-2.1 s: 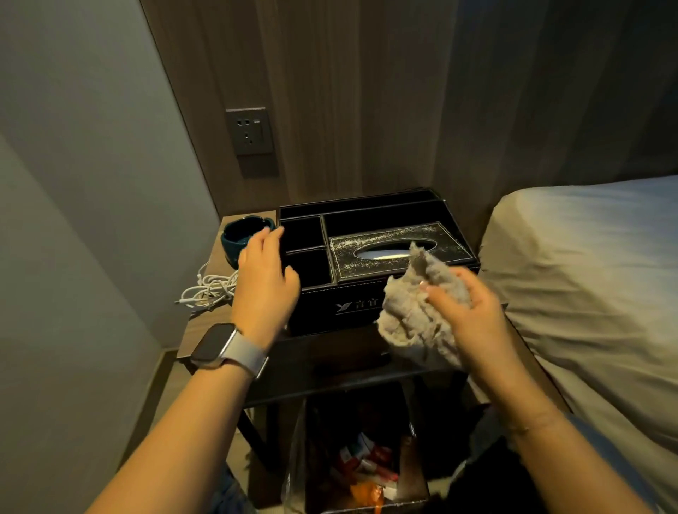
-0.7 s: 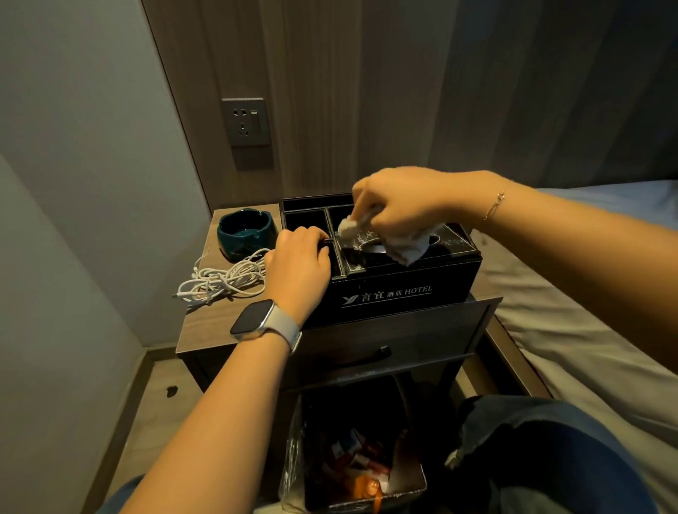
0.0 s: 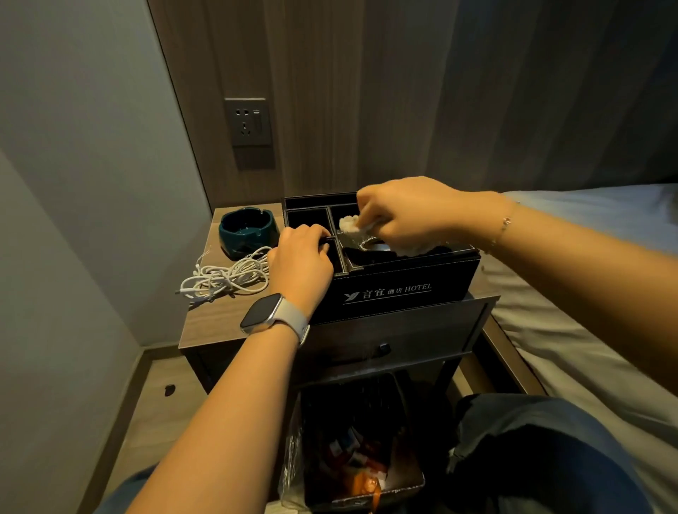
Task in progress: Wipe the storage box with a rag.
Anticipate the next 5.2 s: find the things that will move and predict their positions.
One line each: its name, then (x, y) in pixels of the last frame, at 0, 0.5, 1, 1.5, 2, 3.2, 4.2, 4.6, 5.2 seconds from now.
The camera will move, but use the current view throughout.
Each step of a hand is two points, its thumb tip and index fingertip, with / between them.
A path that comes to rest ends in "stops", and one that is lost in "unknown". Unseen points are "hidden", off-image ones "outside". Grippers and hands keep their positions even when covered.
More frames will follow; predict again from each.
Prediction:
grey-white rag: (355, 227) (354, 273) (400, 281) (462, 293) (464, 281) (389, 284) (399, 266) (364, 260) (404, 296)
black leather storage box with tissue lid: (376, 260) (375, 257) (373, 258) (376, 253) (374, 252) (376, 256) (374, 261) (361, 257) (371, 262)
left hand: (323, 241)/(327, 233) (323, 241)/(327, 233) (322, 241)/(327, 233) (324, 242)/(326, 234) (325, 242)/(326, 233) (325, 243)/(327, 234) (301, 258)/(294, 216) (303, 256)/(288, 226) (304, 256)/(294, 216)
right hand: (373, 225)/(361, 234) (377, 261)/(365, 273) (374, 258)/(370, 269) (460, 260)/(460, 269) (462, 229)/(451, 235) (363, 230)/(371, 246) (365, 203)/(347, 208) (338, 223)/(325, 226) (362, 262)/(363, 264)

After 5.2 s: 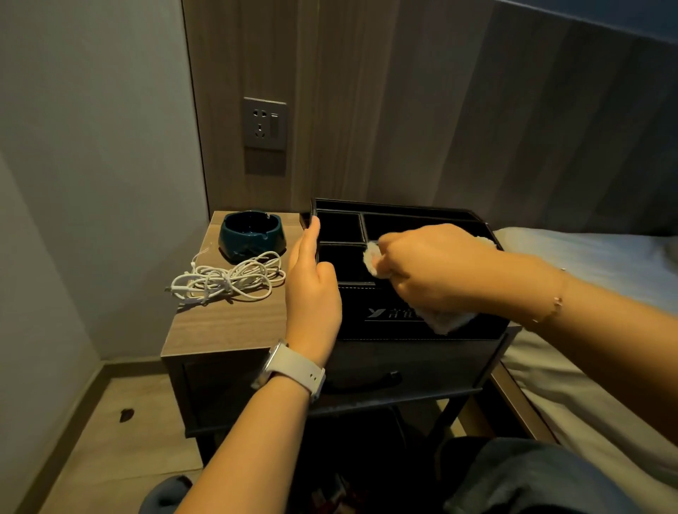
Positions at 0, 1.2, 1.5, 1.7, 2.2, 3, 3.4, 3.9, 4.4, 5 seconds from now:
grey-white rag: (436, 314) (396, 277) (393, 318) (413, 349) (402, 349) (396, 271) (446, 273) (437, 272) (483, 237) (517, 259)
left hand: (322, 260)/(315, 215) (321, 259)/(330, 236) (331, 256)/(318, 218) (327, 258)/(318, 221) (327, 256)/(324, 220) (364, 240)/(353, 248) stops
right hand: (391, 271)/(389, 275) (377, 319)/(370, 276) (407, 318)/(393, 274) (356, 376)/(338, 335) (410, 368)/(383, 333) (372, 233)/(364, 232) (424, 231)/(427, 237) (411, 231)/(412, 238) (446, 197)/(453, 192) (483, 236)/(489, 240)

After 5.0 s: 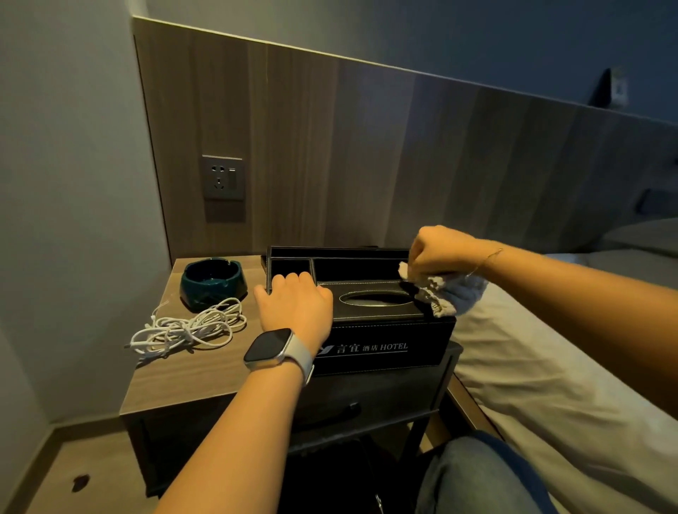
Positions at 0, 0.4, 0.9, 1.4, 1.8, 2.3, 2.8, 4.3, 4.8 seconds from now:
grey-white rag: (445, 291) (457, 288) (448, 316) (467, 335) (442, 339) (423, 372) (407, 388) (464, 328) (433, 299)
black leather storage box with tissue lid: (357, 309) (340, 309) (335, 311) (334, 311) (321, 308) (323, 309) (324, 310) (334, 312) (330, 311)
left hand: (315, 280)/(309, 290) (296, 282)/(290, 295) (367, 292)/(367, 281) (362, 292)/(370, 281) (351, 289)/(363, 280) (351, 290)/(366, 281) (352, 291)/(366, 280) (378, 307)/(377, 306) (390, 312)/(367, 305)
right hand: (416, 273)/(422, 276) (421, 254)/(416, 257) (408, 279)/(419, 285) (439, 287)/(414, 293) (410, 295)/(410, 302) (423, 316)/(395, 303) (414, 350)/(390, 324) (439, 277)/(412, 278) (400, 252)/(397, 249)

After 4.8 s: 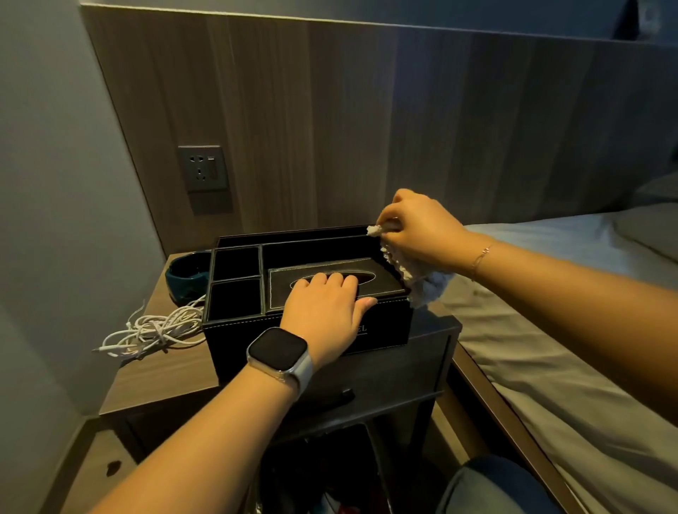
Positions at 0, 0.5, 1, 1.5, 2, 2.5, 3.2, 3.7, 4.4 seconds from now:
grey-white rag: (420, 278) (427, 298) (416, 287) (425, 304) (404, 361) (371, 342) (324, 295) (346, 314) (346, 356)
left hand: (370, 295)/(349, 289) (369, 293)/(348, 289) (368, 294)/(349, 288) (366, 295)/(348, 288) (325, 298)/(318, 286) (295, 312)/(269, 264) (282, 319)/(248, 262) (279, 333)/(246, 259) (274, 337)/(245, 258)
right hand: (380, 229)/(378, 227) (377, 272)/(386, 275) (395, 259)/(392, 268) (395, 253)/(382, 254) (369, 306)/(356, 310) (343, 277)/(328, 277) (279, 275)/(284, 281) (291, 300)/(288, 312) (291, 297)/(273, 295)

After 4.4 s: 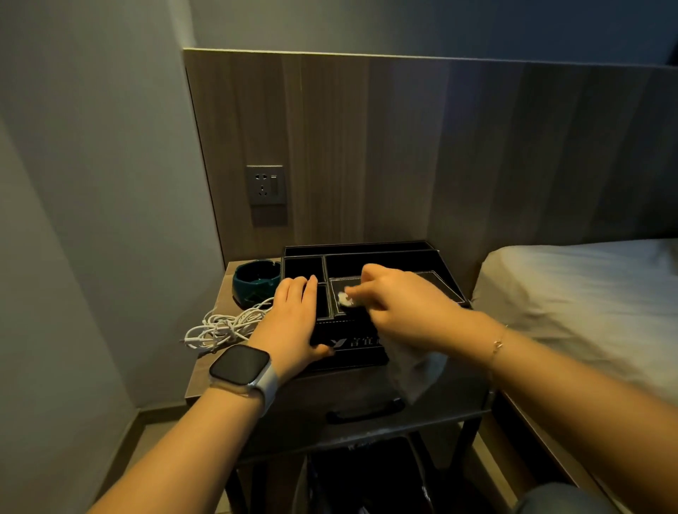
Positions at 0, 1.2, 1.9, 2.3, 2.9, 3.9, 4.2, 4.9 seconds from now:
grey-white rag: (411, 360) (387, 375) (444, 367) (429, 370) (449, 300) (432, 256) (437, 278) (375, 308)
left hand: (337, 340)/(314, 266) (337, 343)/(313, 269) (369, 313)/(359, 291) (352, 272)/(347, 271) (322, 232)/(315, 246) (324, 229)/(326, 244) (317, 231)/(323, 232) (326, 231)/(321, 258)
right hand: (361, 302)/(342, 300) (386, 306)/(382, 308) (458, 330)/(440, 304) (444, 335)/(435, 303) (468, 255)/(464, 235) (419, 231)/(404, 216) (423, 259)/(416, 251) (344, 289)/(347, 296)

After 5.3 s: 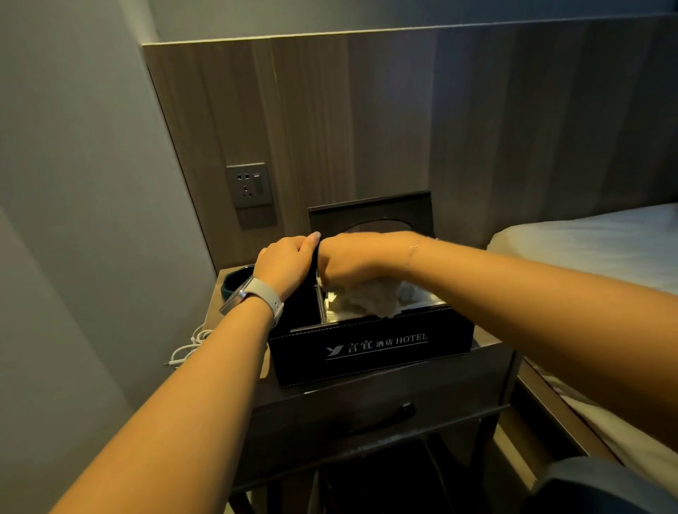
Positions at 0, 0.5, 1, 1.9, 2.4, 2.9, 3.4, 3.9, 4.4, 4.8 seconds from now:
grey-white rag: (373, 297) (402, 302) (412, 301) (478, 327) (474, 289) (477, 298) (517, 291) (500, 313) (523, 321) (546, 329)
left hand: (313, 231)/(315, 261) (314, 228)/(312, 259) (315, 230)/(310, 262) (365, 261)/(364, 243) (388, 254)/(391, 226) (389, 255)/(390, 228) (397, 257)/(406, 228) stops
right hand: (330, 278)/(332, 283) (348, 272)/(336, 283) (327, 306)/(315, 301) (465, 306)/(458, 293) (414, 273)/(425, 262) (413, 263)/(404, 254) (458, 276)/(455, 266) (438, 287)/(441, 279) (471, 274)/(461, 273) (479, 267)/(466, 266)

